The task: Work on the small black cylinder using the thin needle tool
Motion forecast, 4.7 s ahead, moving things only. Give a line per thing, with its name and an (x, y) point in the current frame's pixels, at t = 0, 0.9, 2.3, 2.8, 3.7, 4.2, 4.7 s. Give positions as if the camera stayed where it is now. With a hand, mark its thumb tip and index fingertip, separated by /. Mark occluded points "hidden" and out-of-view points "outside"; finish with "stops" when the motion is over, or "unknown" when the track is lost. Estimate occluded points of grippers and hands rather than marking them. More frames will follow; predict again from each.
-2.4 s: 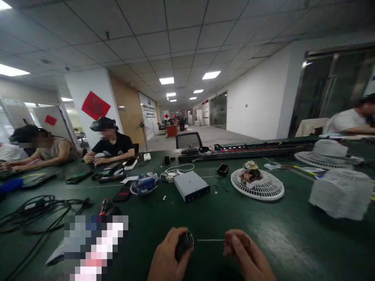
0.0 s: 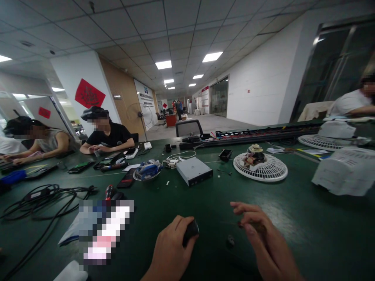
small black cylinder: (191, 232) (192, 231) (200, 254) (192, 241) (188, 234) (190, 235) (184, 230)
thin needle screwdriver with red-trimmed handle: (243, 223) (222, 226) (225, 239) (237, 225) (218, 224) (215, 225) (229, 223)
small round dark insert: (230, 241) (230, 241) (208, 253) hidden hidden (202, 240) (202, 240)
left hand: (191, 236)/(195, 220) (193, 238)/(196, 222) (207, 264)/(209, 248) (197, 247)/(197, 232) (193, 242)/(194, 226) (193, 242)/(195, 226) (185, 234)/(189, 220)
right hand: (244, 224)/(236, 225) (211, 233)/(204, 227) (210, 249)/(209, 247) (229, 224)/(219, 218) (228, 217)/(217, 227) (222, 219)/(213, 227) (211, 236)/(201, 231)

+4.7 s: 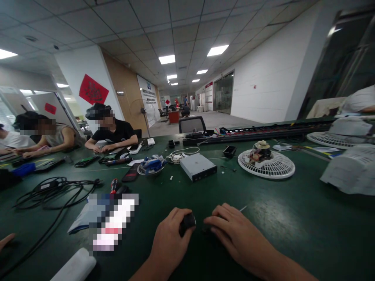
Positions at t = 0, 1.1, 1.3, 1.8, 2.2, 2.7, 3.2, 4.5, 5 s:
small black cylinder: (187, 223) (192, 227) (194, 229) (203, 245) (200, 241) (185, 219) (190, 226) (188, 223) (192, 231)
thin needle screwdriver with red-trimmed handle: (234, 218) (236, 223) (232, 223) (233, 218) (234, 213) (234, 207) (223, 218) hidden (234, 222)
small round dark insert: (206, 230) (211, 232) (206, 230) hidden hidden hidden hidden (242, 223) (226, 225)
left hand: (189, 227)/(193, 214) (192, 233)/(198, 221) (196, 236)/(201, 222) (205, 244)/(211, 236) (204, 241)/(209, 233) (190, 223)/(190, 210) (194, 230)/(197, 214) (191, 227)/(192, 211) (195, 235)/(200, 218)
right hand: (215, 230)/(205, 224) (213, 235)/(208, 234) (211, 233)/(205, 231) (214, 241)/(212, 239) (214, 239)/(207, 232) (244, 203)/(230, 204) (228, 209)/(220, 216) (237, 203)/(233, 206) (220, 227)/(222, 226)

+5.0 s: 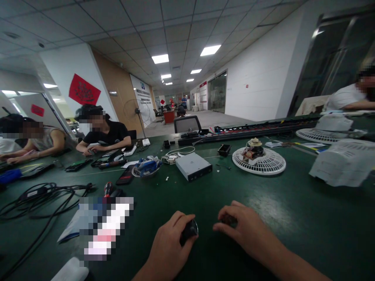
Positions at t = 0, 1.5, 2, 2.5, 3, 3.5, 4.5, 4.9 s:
small black cylinder: (189, 231) (202, 250) (205, 255) (190, 230) (187, 226) (188, 227) (187, 228) (199, 246)
thin needle screwdriver with red-trimmed handle: (230, 220) hidden hidden (226, 216) (222, 218) (215, 219) (226, 236) (229, 238)
small round dark insert: (223, 223) hidden hidden hidden hidden hidden (221, 238) hidden
left hand: (192, 235)/(197, 217) (210, 257)/(209, 238) (206, 252)/(212, 245) (195, 236)/(196, 216) (191, 234)/(192, 222) (192, 235)/(195, 222) (188, 234)/(194, 221) (204, 256)/(206, 238)
right hand: (217, 226)/(219, 224) (214, 242)/(210, 246) (219, 250)/(214, 245) (223, 219)/(213, 214) (232, 212)/(221, 214) (222, 217)/(216, 220) (226, 250)/(221, 242) (209, 244)/(207, 245)

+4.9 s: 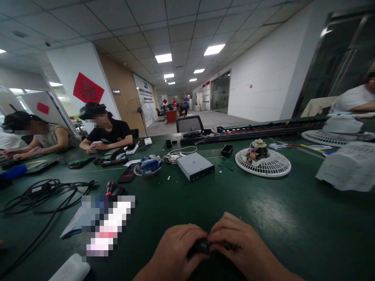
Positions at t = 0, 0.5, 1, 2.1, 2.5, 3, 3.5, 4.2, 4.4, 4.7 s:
small black cylinder: (200, 247) (202, 248) (207, 257) (190, 231) (187, 229) (189, 231) (190, 231) (191, 226) (189, 224) (190, 222)
thin needle screwdriver with red-trimmed handle: (231, 240) (233, 235) (234, 229) (233, 221) (219, 220) (217, 225) (216, 224) (240, 224) (234, 222) (227, 220)
left hand: (205, 258)/(207, 239) (211, 262)/(209, 241) (212, 262)/(215, 250) (194, 235)/(196, 222) (192, 233)/(194, 219) (194, 237)/(197, 223) (194, 236)/(198, 221) (189, 233)/(197, 214) (187, 229)/(194, 211) (188, 228)/(194, 212)
right hand: (210, 246)/(208, 247) (212, 244)/(210, 247) (215, 250)/(213, 250) (228, 223)/(217, 214) (226, 218)/(218, 219) (222, 220)/(216, 223) (221, 220)/(215, 223) (233, 223)/(220, 220) (218, 221)/(208, 210) (210, 232)/(201, 231)

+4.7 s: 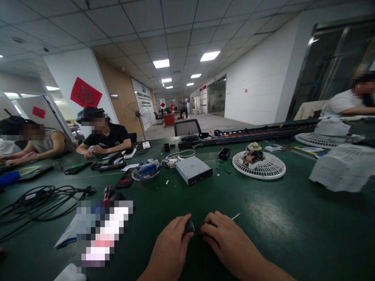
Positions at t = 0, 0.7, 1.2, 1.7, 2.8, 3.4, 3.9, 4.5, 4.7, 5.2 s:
small black cylinder: (189, 227) (197, 244) (201, 251) (203, 245) (189, 233) (192, 236) stops
thin needle screwdriver with red-trimmed handle: (226, 224) (231, 232) hidden hidden (218, 225) (217, 222) (217, 227) stops
small round dark insert: (202, 232) (204, 244) hidden hidden hidden hidden hidden hidden hidden hidden
left hand: (187, 233)/(193, 217) (203, 252)/(205, 228) (205, 255)/(213, 237) (201, 251)/(210, 232) (191, 241)/(195, 218) (196, 246)/(198, 222) (193, 246)/(195, 219) stops
right hand: (209, 237)/(200, 237) (206, 247)/(201, 250) (211, 247)/(209, 248) (214, 242)/(210, 233) (225, 213)/(217, 223) (224, 214)/(218, 221) (223, 222)/(217, 227) (223, 220)/(217, 228) (222, 222)/(215, 226) (221, 225)/(214, 229)

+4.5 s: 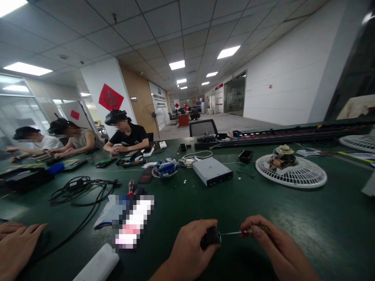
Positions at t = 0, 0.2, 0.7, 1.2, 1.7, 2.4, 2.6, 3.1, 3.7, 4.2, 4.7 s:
small black cylinder: (211, 237) (211, 236) (211, 237) (212, 237) (202, 224) (218, 238) (216, 234) (222, 249) (228, 261) (213, 236) (207, 231)
thin needle screwdriver with red-trimmed handle: (243, 232) (241, 230) (241, 232) (243, 234) (261, 234) (258, 241) (257, 242) (258, 241) (259, 249) (260, 231) (251, 229)
small round dark insert: hidden hidden hidden (226, 249) (226, 249) (232, 243) (234, 242) hidden hidden hidden hidden
left hand: (215, 248)/(218, 223) (215, 247)/(218, 223) (214, 247)/(218, 223) (215, 247)/(219, 224) (203, 229)/(202, 206) (213, 244)/(224, 226) (213, 244)/(221, 223) (223, 262)/(226, 240) (229, 267)/(231, 252) (219, 244)/(218, 226) (212, 238)/(212, 222)
right hand: (250, 225)/(242, 233) (249, 227)/(240, 230) (248, 230)/(239, 233) (247, 224)/(241, 232) (240, 243)/(232, 245) (240, 235)/(233, 237) (237, 240)/(230, 239) (235, 249)/(228, 251) (239, 255)/(238, 256) (254, 235)/(239, 221) (261, 222)/(251, 224)

